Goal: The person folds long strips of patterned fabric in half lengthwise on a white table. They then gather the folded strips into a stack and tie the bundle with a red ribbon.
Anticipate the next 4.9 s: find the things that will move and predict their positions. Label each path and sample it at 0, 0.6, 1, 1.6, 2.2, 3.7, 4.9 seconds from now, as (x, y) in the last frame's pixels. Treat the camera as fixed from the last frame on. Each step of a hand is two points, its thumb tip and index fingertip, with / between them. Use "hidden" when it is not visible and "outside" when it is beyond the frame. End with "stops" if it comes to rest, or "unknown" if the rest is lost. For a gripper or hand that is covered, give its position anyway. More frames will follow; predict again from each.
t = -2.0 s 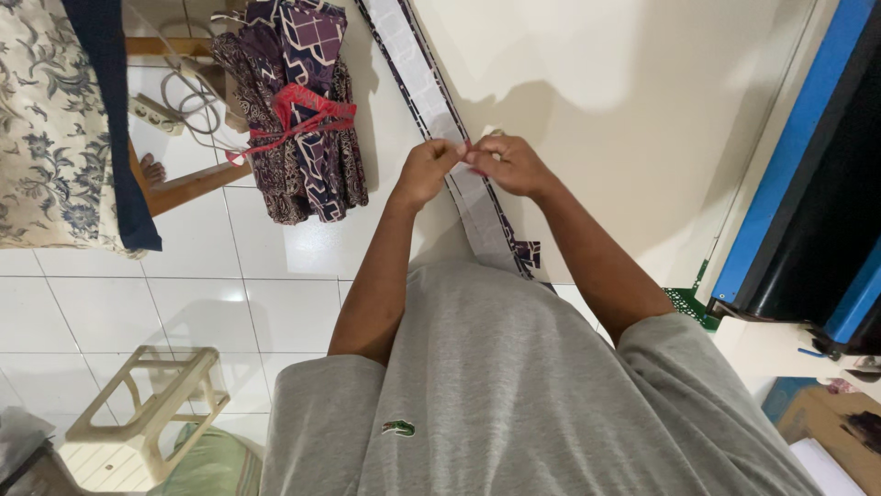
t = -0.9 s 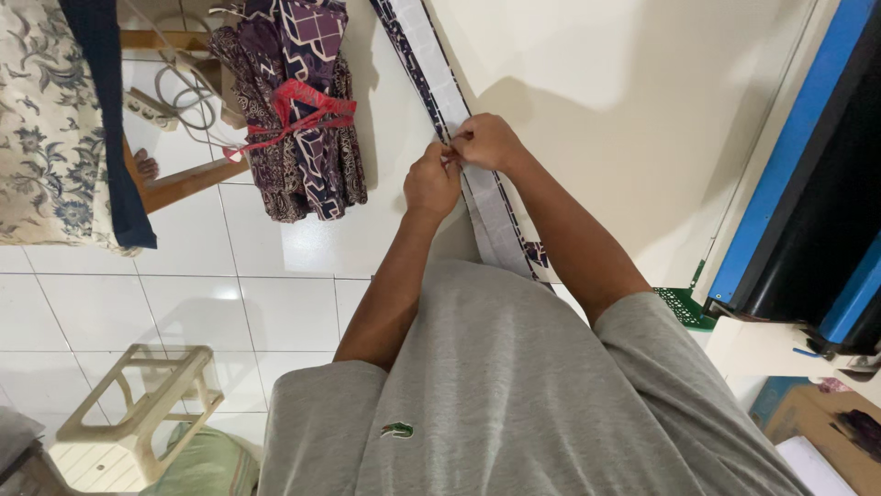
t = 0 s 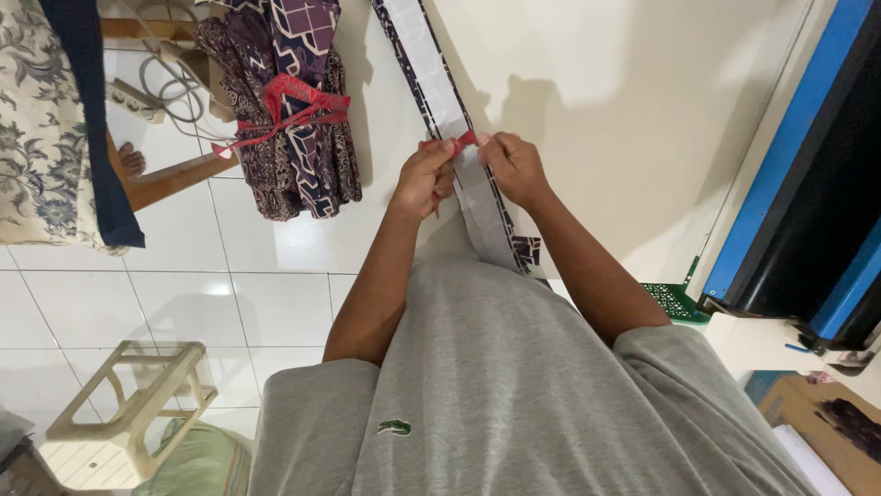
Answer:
stack of long white-backed fabric strips: (457, 138) (465, 134) (482, 130) (547, 126) (523, 165) (564, 125) (449, 182)
purple patterned fabric bundle: (289, 113) (289, 113) (289, 113) (321, 145) (415, 196) (403, 177) (403, 177)
red ribbon: (465, 139) (466, 137) (487, 139) (556, 154) (521, 177) (560, 133) (444, 163)
long red ribbon: (293, 107) (293, 107) (293, 107) (341, 143) (390, 260) (508, 202) (301, 185)
left hand: (449, 144)/(454, 151) (427, 156)/(418, 157) (477, 178)/(466, 154) (365, 176)/(293, 152) (429, 221)/(399, 180) (203, 183)/(240, 180) (398, 280)/(400, 246)
right hand: (475, 145)/(480, 158) (497, 122)/(505, 128) (485, 193)/(507, 146) (532, 163)/(547, 140) (417, 269)/(425, 273) (568, 182)/(614, 148) (471, 126)/(464, 119)

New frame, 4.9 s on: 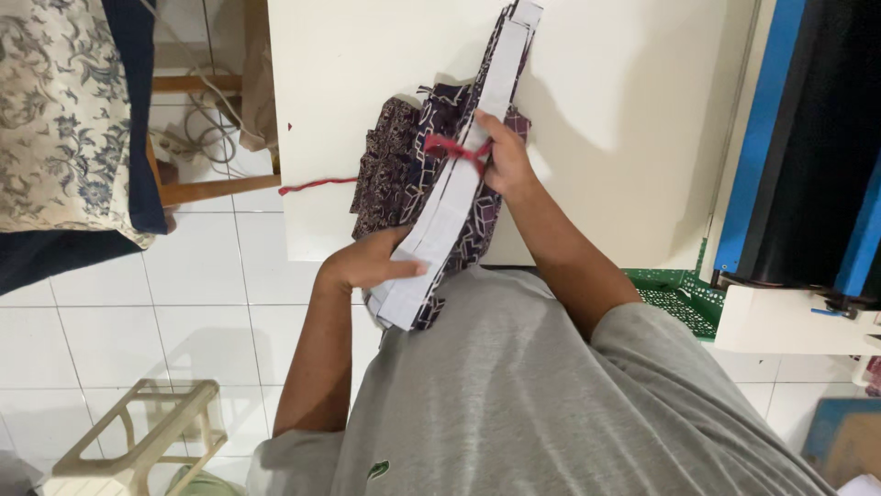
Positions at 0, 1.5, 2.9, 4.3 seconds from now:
stack of long white-backed fabric strips: (464, 168) (459, 155) (458, 138) (471, 141)
purple patterned fabric bundle: (420, 179) (420, 179) (438, 139) (435, 147)
red ribbon: (457, 150) (445, 193) (446, 198) (463, 201)
long red ribbon: (319, 183) (394, 140) (469, 143) (446, 175)
left hand: (421, 269)/(420, 237) (404, 148)/(404, 141) (441, 160)/(434, 180) (443, 172)/(446, 192)
right hand: (480, 111)/(473, 106) (482, 188)/(477, 169) (453, 177)/(450, 156) (459, 146)/(462, 122)

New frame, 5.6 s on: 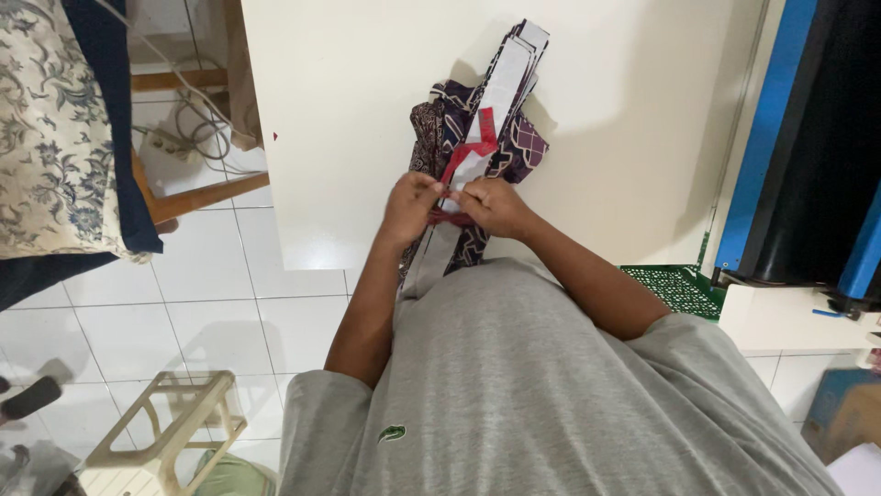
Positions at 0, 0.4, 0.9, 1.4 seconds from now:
stack of long white-backed fabric strips: (475, 154) (439, 199) (423, 241) (527, 288)
purple patterned fabric bundle: (454, 165) (426, 214) (413, 243) (520, 289)
red ribbon: (452, 218) (431, 245) (427, 306) (507, 327)
long red ribbon: (454, 168) (417, 203) (396, 254) (505, 283)
left hand: (434, 186)/(432, 189) (412, 223)/(391, 207) (403, 288)/(385, 253) (452, 327)/(411, 268)
right hand: (457, 197)/(473, 208) (456, 228)/(466, 222) (435, 296)/(448, 251) (521, 316)/(523, 304)

